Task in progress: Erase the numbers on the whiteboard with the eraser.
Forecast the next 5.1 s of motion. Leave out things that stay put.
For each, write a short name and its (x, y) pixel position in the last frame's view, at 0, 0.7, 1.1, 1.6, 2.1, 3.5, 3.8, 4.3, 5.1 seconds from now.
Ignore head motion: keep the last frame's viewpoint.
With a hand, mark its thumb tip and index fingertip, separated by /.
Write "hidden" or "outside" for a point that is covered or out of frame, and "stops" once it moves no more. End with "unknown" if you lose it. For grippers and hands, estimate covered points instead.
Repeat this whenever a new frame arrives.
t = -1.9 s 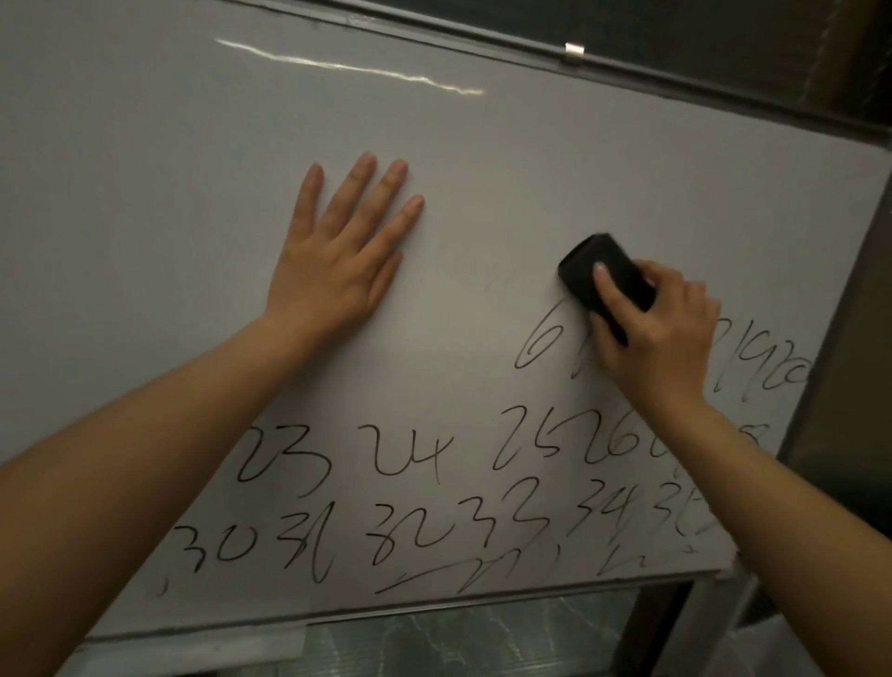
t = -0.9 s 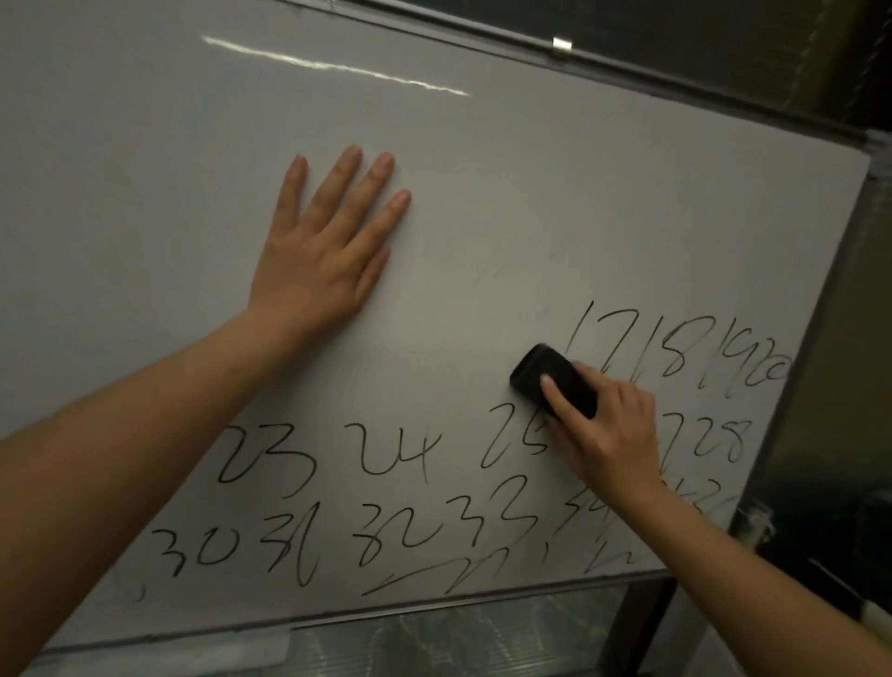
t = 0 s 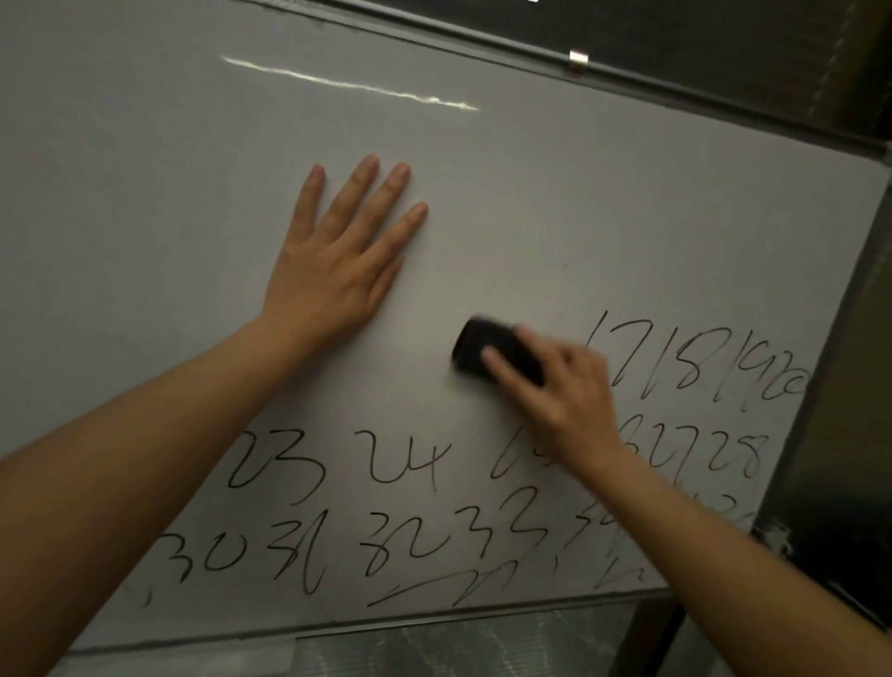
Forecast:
black whiteboard eraser: (500, 355) (488, 410) (681, 348) (689, 308) (678, 296) (640, 406) (739, 300) (656, 396) (842, 263)
left hand: (396, 244)/(413, 190) (463, 231)/(481, 182) (562, 206)/(589, 156) (620, 204)/(649, 143) (615, 215)/(625, 150) (604, 217)/(624, 158) (596, 213)/(618, 158) (599, 215)/(624, 157) (687, 248)/(714, 200)
right hand: (521, 362)/(494, 338) (507, 418)/(480, 395) (648, 362)/(728, 312) (656, 320)/(704, 281) (665, 310)/(684, 268) (640, 407)/(643, 387) (726, 312)/(749, 275) (657, 397)/(660, 378) (824, 276)/(860, 234)

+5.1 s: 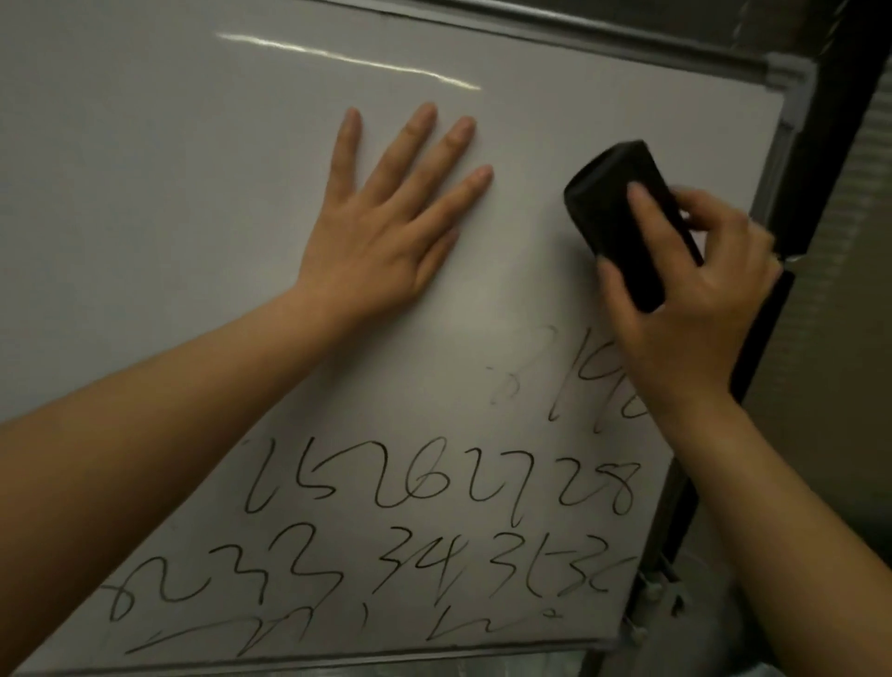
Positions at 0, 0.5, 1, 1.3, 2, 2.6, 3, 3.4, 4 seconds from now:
black whiteboard eraser: (634, 223) (455, 424) (497, 310) (439, 418) (551, 380) (624, 268) (566, 431) (634, 294) (634, 350)
left hand: (448, 213)/(473, 150) (441, 210)/(464, 146) (440, 208)/(463, 147) (441, 210)/(465, 145) (438, 212)/(463, 145) (444, 217)/(467, 149) (443, 217)/(468, 150) (439, 218)/(465, 150) (461, 288)/(457, 213)
right hand: (618, 243)/(648, 182) (467, 427)/(441, 408) (510, 327)/(496, 290) (454, 420)/(427, 396) (554, 393)/(552, 362) (614, 288)/(633, 243) (577, 436)/(561, 413) (625, 314)/(638, 274) (625, 368)/(641, 329)

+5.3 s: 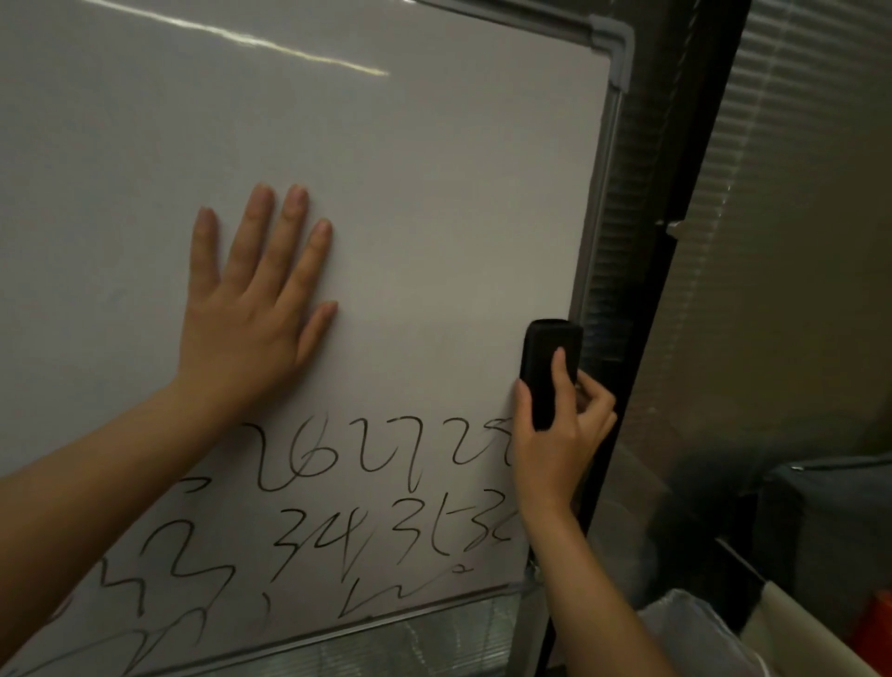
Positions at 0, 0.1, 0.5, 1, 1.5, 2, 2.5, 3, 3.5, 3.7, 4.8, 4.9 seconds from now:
black whiteboard eraser: (551, 373) (548, 363) (309, 346) (515, 348) outside (324, 354) (134, 340) outside outside outside outside outside
left hand: (328, 287)/(314, 209) (328, 287)/(314, 209) (243, 277)/(259, 214) outside outside outside outside outside outside outside outside outside
right hand: (518, 384)/(553, 349) (514, 373)/(552, 340) (271, 363)/(303, 311) (490, 333)/(538, 325) outside (292, 358)/(347, 333) (104, 353)/(144, 311) outside outside outside outside outside

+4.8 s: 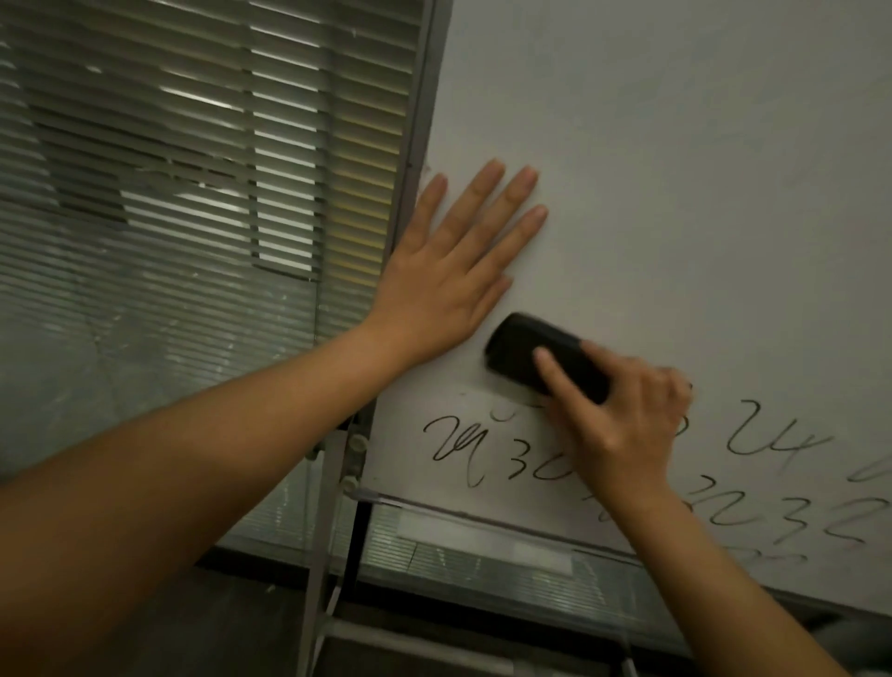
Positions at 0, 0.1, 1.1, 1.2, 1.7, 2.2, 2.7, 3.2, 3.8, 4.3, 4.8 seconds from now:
black whiteboard eraser: (546, 362) (594, 333) (509, 414) (534, 400) (526, 418) (710, 335) (509, 421) (578, 440) (741, 380) (701, 409) (607, 442)
left hand: (503, 257)/(529, 190) (504, 264)/(528, 198) (498, 293)/(516, 231) (503, 298)/(522, 234) (503, 298)/(524, 233) (499, 297)/(520, 234) (496, 298)/(519, 235) (490, 297)/(514, 237) (504, 306)/(530, 247) (656, 323)/(711, 278) (646, 320)/(696, 280)
right hand: (557, 366)/(554, 338) (585, 345)/(600, 314) (535, 411)/(506, 392) (561, 398)/(540, 377) (547, 422)/(532, 397) (681, 352)/(739, 319) (532, 431)/(515, 404) (608, 445)/(574, 420) (732, 402)/(762, 360) (707, 425)/(713, 393) (616, 460)/(617, 428)

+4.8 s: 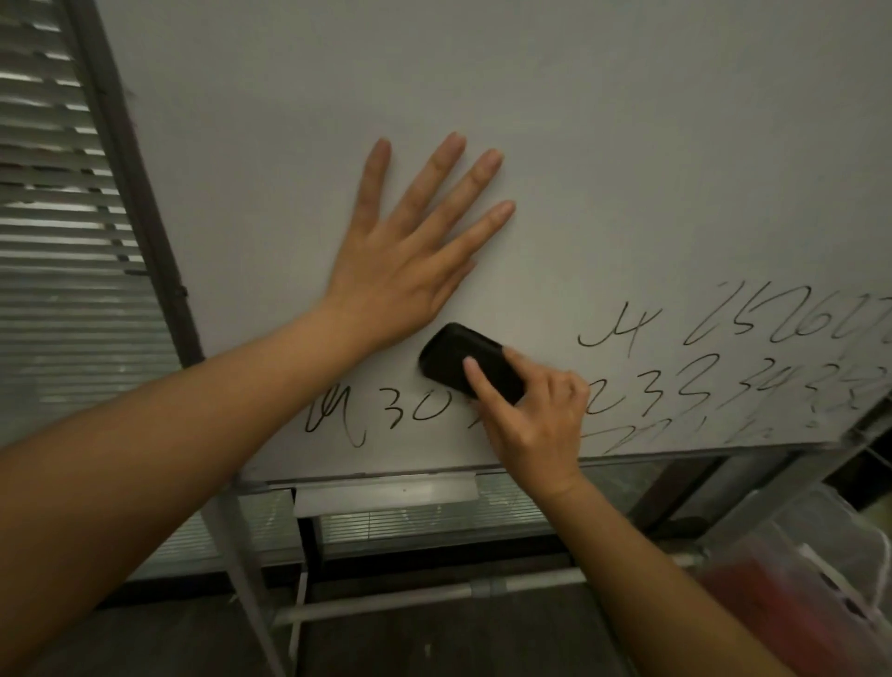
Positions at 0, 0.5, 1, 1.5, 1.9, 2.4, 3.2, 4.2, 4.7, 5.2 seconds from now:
black whiteboard eraser: (472, 366) (627, 270) (623, 310) (599, 335) (683, 306) (615, 347) (822, 243) (718, 333) (771, 267) (824, 249)
left hand: (464, 234)/(497, 181) (464, 235)/(494, 183) (463, 236)/(493, 182) (465, 238)/(495, 184) (466, 245)/(494, 187) (571, 255)/(615, 197) (715, 222)/(747, 162) (707, 218)/(741, 158) stops
right hand: (489, 381)/(473, 351) (608, 294)/(646, 252) (604, 337)/(637, 295) (570, 361)/(612, 325) (642, 324)/(696, 291) (596, 371)/(629, 329) (814, 265)/(839, 232) (724, 334)/(736, 317) (766, 286)/(791, 262) (815, 267)/(843, 241)

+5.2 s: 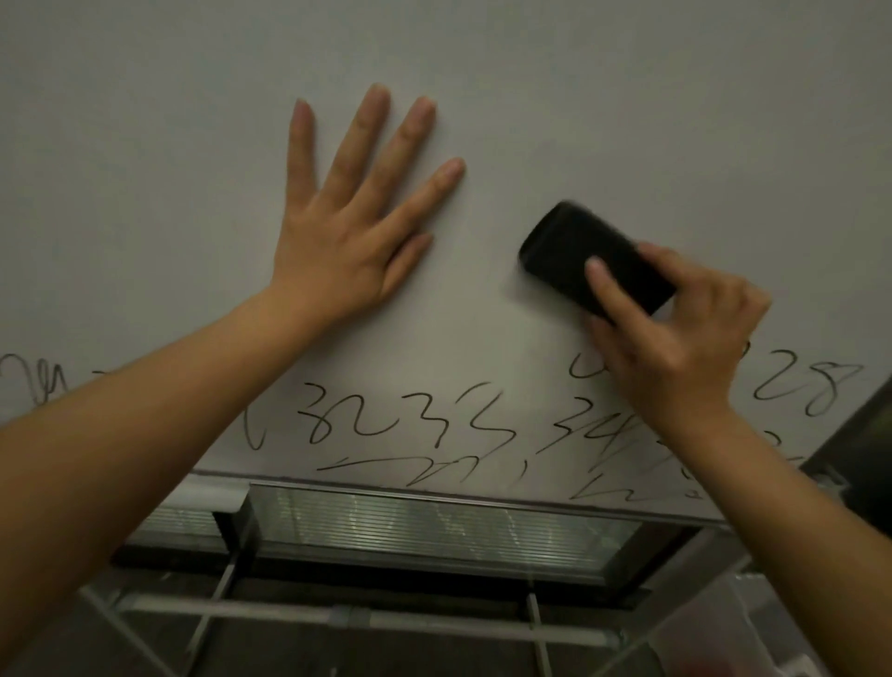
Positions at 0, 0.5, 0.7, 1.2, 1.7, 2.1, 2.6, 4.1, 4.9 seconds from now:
black whiteboard eraser: (596, 265) (541, 378) (599, 320) (592, 380) (637, 351) (709, 314) (683, 392) (855, 350) outside
left hand: (425, 212)/(444, 138) (431, 231)/(445, 162) (430, 236)/(440, 164) (434, 238)/(444, 166) (432, 239)/(443, 164) (431, 238)/(444, 162) (430, 241)/(442, 168) (748, 255)/(821, 190) (747, 248)/(813, 184)
right hand: (602, 290)/(602, 254) (566, 381)/(542, 362) (614, 334)/(605, 307) (619, 386)/(594, 365) (635, 370)/(648, 340) (705, 340)/(723, 302) (701, 416)/(698, 378) (799, 385)/outside (824, 334)/outside

